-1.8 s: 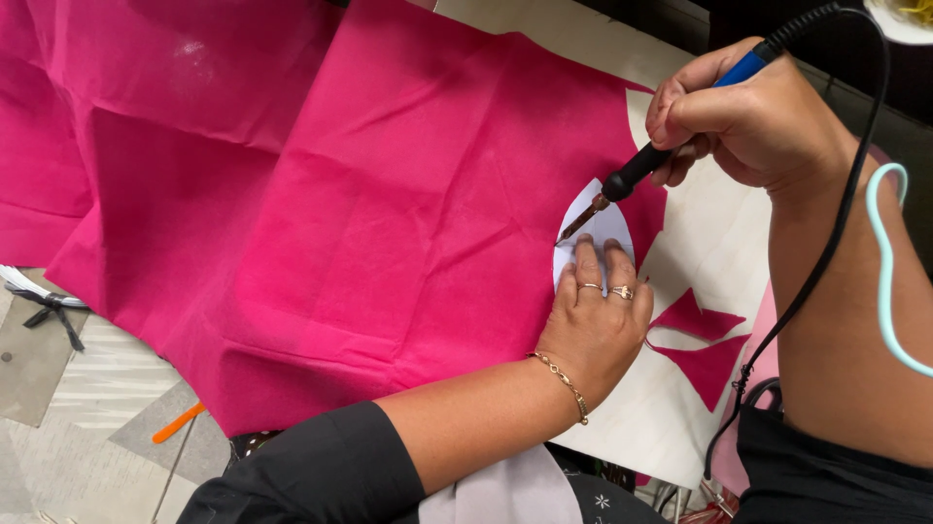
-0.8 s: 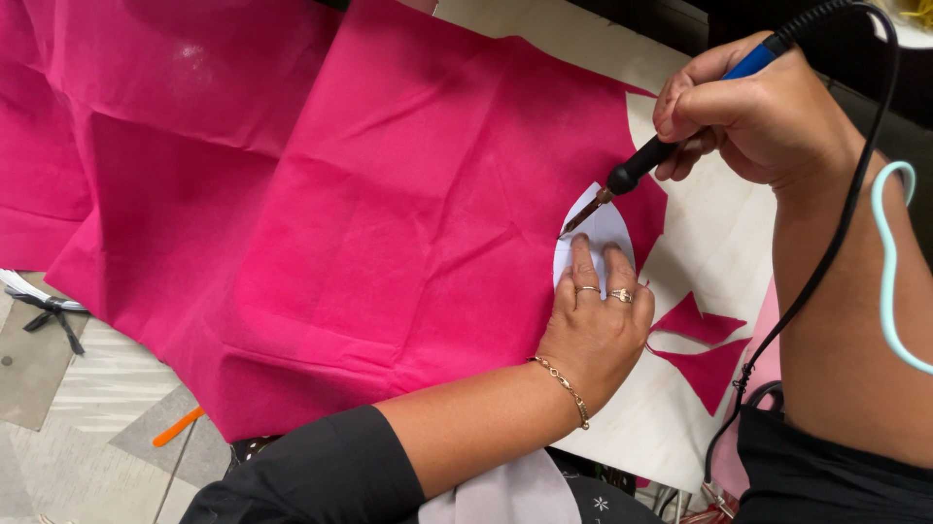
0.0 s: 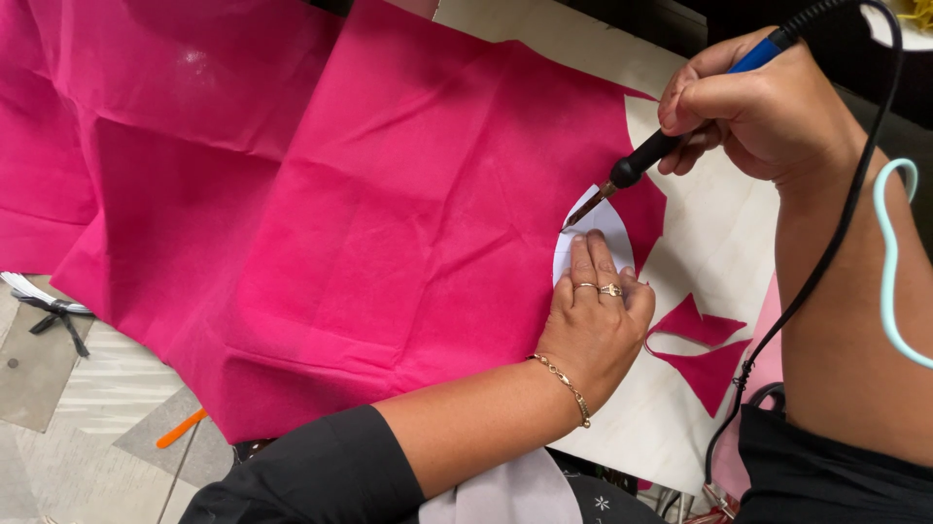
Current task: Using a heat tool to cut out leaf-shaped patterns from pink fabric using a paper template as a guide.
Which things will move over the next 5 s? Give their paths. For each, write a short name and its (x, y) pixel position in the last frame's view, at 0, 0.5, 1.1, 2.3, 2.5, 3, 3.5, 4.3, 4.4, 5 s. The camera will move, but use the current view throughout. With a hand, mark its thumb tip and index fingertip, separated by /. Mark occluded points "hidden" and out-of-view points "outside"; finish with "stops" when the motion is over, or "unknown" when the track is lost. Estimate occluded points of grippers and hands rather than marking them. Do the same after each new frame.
blue and black soldering iron: (666, 140) (670, 135) (673, 131) (678, 127) (679, 126) (685, 124) (687, 122) (695, 118) stops
left hand: (623, 283)/(623, 276) (621, 281)/(619, 279) (617, 282)/(618, 280) (600, 288)/(623, 268) (600, 290)/(623, 261) (633, 286)/(614, 242) (633, 287)/(614, 240) (632, 285)/(614, 238) (630, 284)/(614, 238) (604, 285)/(611, 232)
right hand: (678, 123)/(665, 122) (682, 120)/(669, 114) (682, 113)/(672, 113) (690, 107)/(680, 107) (695, 106)/(682, 103) (700, 105)/(692, 102) (704, 102)/(695, 99) (712, 101)/(702, 94) (710, 99)/(704, 94) (717, 96)/(708, 92)

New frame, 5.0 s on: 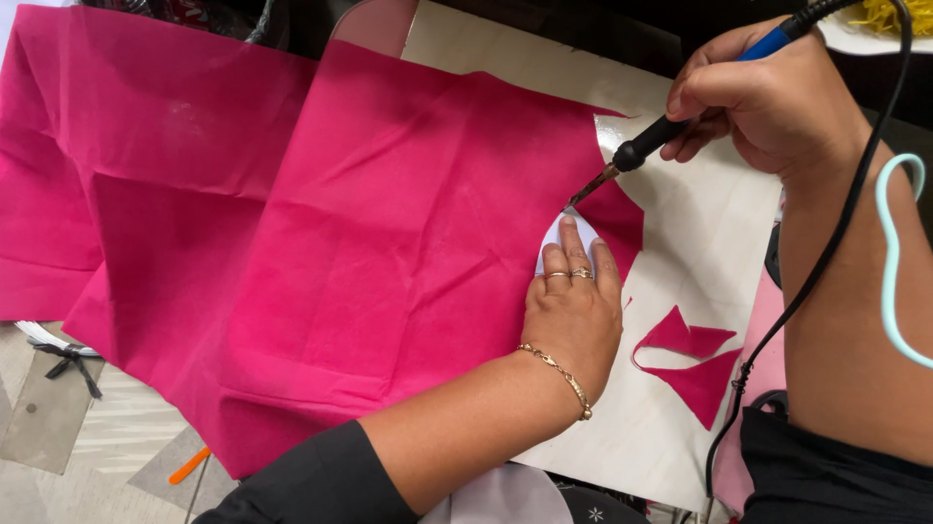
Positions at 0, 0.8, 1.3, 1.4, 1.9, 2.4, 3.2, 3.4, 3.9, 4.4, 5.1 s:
blue and black soldering iron: (668, 130) (674, 125) (673, 123) (674, 124) (676, 121) (680, 122) (814, 381) (708, 468) (604, 436) (598, 418) (597, 426)
white leaf-shaped paper template: (582, 253) (581, 249) (580, 249) (581, 249) (580, 249) (581, 248) (580, 300) (581, 301) (586, 296) stops
left hand: (593, 297)/(596, 245) (606, 297)/(596, 240) (604, 296)/(595, 239) (600, 296)/(595, 240) (615, 302)/(596, 239) (603, 293)/(595, 239) (532, 238)/(562, 240) (540, 237)/(563, 241) (551, 255)/(566, 237) (554, 222)/(570, 236) (553, 221)/(571, 238)
right hand: (680, 108)/(671, 105) (684, 106)/(678, 102) (687, 105)/(678, 101) (688, 104)/(679, 101) (689, 100)/(683, 96) (692, 105)/(694, 101) (831, 391)/(857, 402) (696, 459)/(715, 470) (597, 426)/(609, 441) (591, 406)/(602, 420) (590, 414)/(600, 424)

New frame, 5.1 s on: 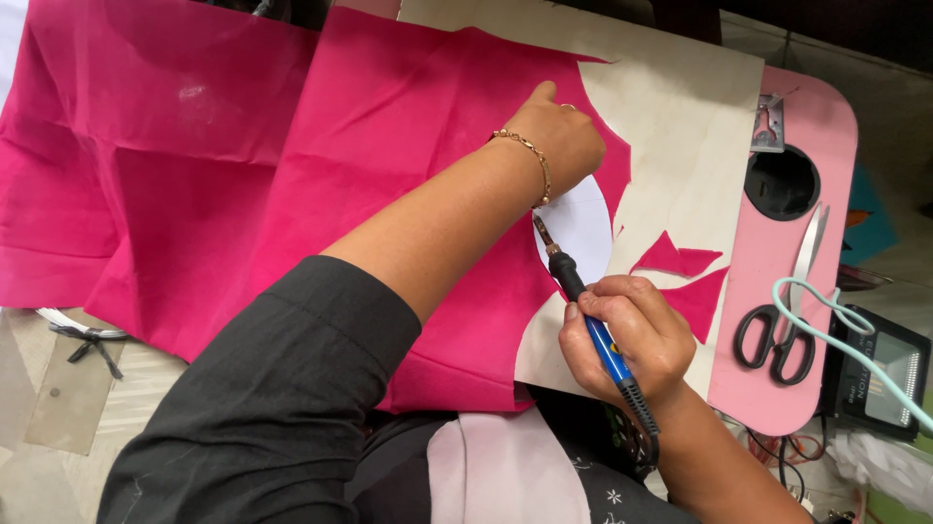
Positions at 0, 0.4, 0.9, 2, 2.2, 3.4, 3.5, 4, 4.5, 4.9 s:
blue and black soldering iron: (585, 309) (585, 312) (588, 321) (598, 339) (599, 342) (611, 360) (612, 361) (619, 363) (629, 365) (632, 369)
left hand: (538, 161)/(556, 178) (539, 164)/(557, 177) (539, 174)/(560, 179) (537, 226)/(562, 180) (534, 222)/(558, 184) (536, 237)/(559, 189) (536, 237)/(559, 190) (544, 249)/(561, 190) (545, 260)/(569, 186) (547, 266)/(571, 187)
right hand: (578, 299)/(587, 306) (577, 302)/(590, 309) (582, 316)/(591, 321) (590, 333)/(600, 341) (592, 337)/(602, 345) (604, 355)/(616, 365) (608, 356)/(618, 367) (613, 360)/(626, 367) (621, 363)/(633, 371) (626, 366)/(639, 374)

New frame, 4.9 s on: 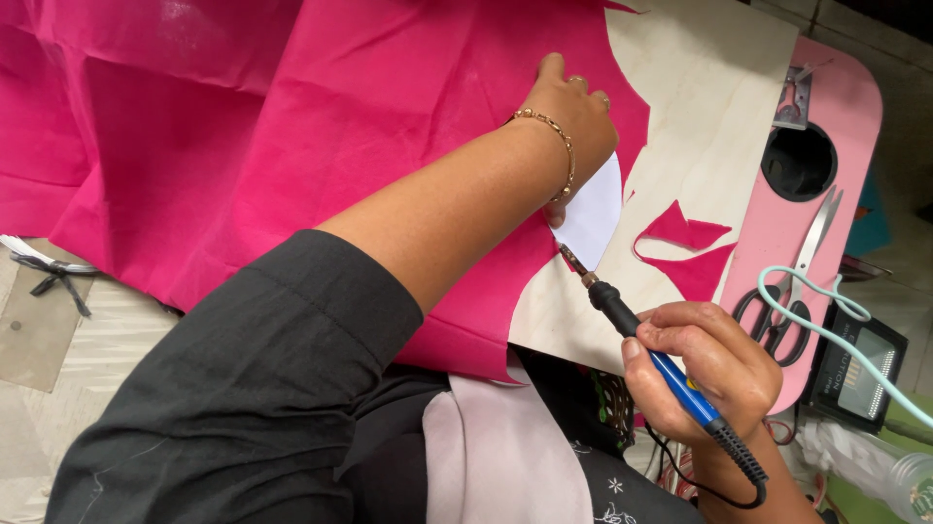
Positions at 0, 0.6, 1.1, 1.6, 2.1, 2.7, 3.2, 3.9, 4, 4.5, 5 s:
blue and black soldering iron: (640, 336) (646, 338) (637, 332) (640, 334) (646, 340) (654, 348) (659, 354) (664, 360) (666, 360) (670, 365) (677, 373)
left hand: (553, 231)/(585, 150) (552, 231)/(585, 151) (552, 231)/(584, 153) (550, 229)/(584, 153) (548, 229)/(584, 153) (551, 232)/(586, 152) (551, 233)/(584, 152) (566, 245)/(582, 155) stops
right hand: (634, 334)/(647, 343) (638, 337)/(652, 346) (630, 330)/(642, 335) (633, 331)/(646, 340) (639, 341)/(651, 346) (644, 346)/(657, 352) (651, 351)/(663, 359) (656, 358)/(667, 363) (656, 359)/(667, 365) (663, 364)/(676, 373) (667, 373)/(681, 378)

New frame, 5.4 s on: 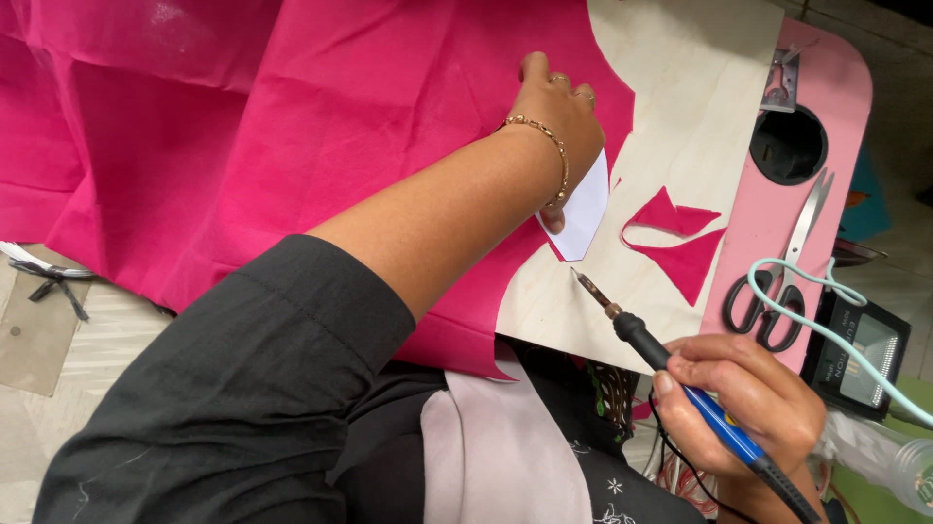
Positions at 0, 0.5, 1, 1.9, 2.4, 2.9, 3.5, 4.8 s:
blue and black soldering iron: (672, 368) (713, 268) (806, 127) (774, 125) stops
white leaf-shaped paper template: (582, 194) (575, 178) (563, 176) (563, 176) (561, 173) (557, 201) (554, 204) hidden
left hand: (554, 235)/(569, 147) (566, 210)/(580, 115) (508, 246)/(497, 153) (505, 236)/(486, 153) (502, 238)/(486, 156) (506, 212)/(500, 133) (589, 103)/(607, 58) (516, 222)/(493, 96)
right hand: (661, 368)/(673, 373) (701, 279)/(706, 274) (819, 149)/(801, 153) (737, 187)/(729, 147) (561, 233)/(549, 201) (554, 280)/(550, 238) (565, 272)/(552, 251) (658, 245)/(700, 216)

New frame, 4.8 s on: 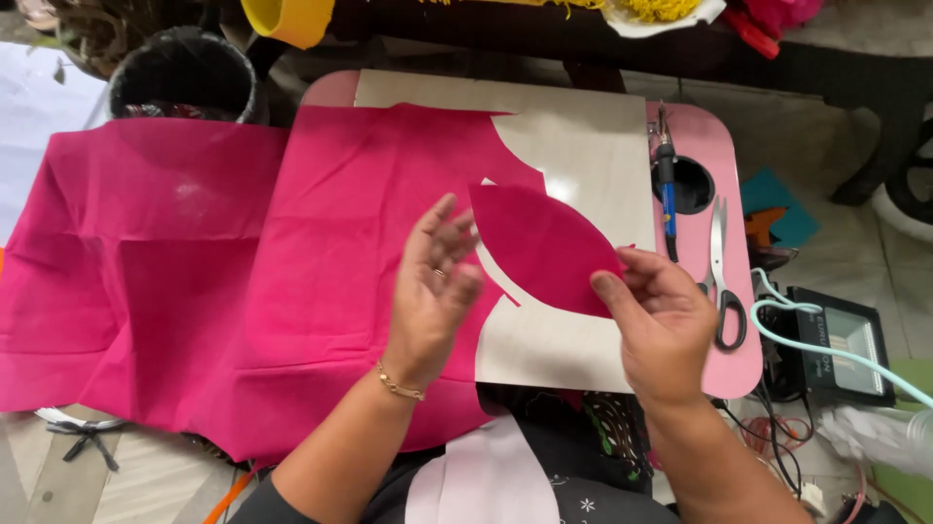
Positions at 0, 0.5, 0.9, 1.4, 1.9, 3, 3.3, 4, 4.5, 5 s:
white leaf-shaped paper template: hidden (474, 222) (484, 248) (485, 254) (480, 236) (551, 224) (611, 206) (520, 252) (481, 265) (485, 264)
large pink fabric sheet: (292, 282) (292, 282) (292, 282) (292, 282) (292, 282) (270, 286) (283, 254) (287, 238) (290, 233) (289, 230)
pink fabric leaf cutout: (547, 247) (548, 222) outside outside outside hidden hidden hidden hidden hidden
left hand: (477, 275)/(449, 200) (482, 235)/(471, 235) (461, 246)/(452, 259) (465, 243)/(458, 256) (460, 236)/(448, 250) (482, 354)/(482, 294) (486, 233)/(469, 185) (473, 297)/(456, 245) (474, 307)/(471, 260) (486, 309)/(471, 252)
right hand: (591, 276)/(614, 249) (597, 253)/(606, 254) outside outside (506, 158)/(536, 117) (565, 235)/(569, 211) (627, 234)/(633, 213) (545, 277)/(549, 257) (538, 296)/(538, 281) (543, 298)/(545, 290)

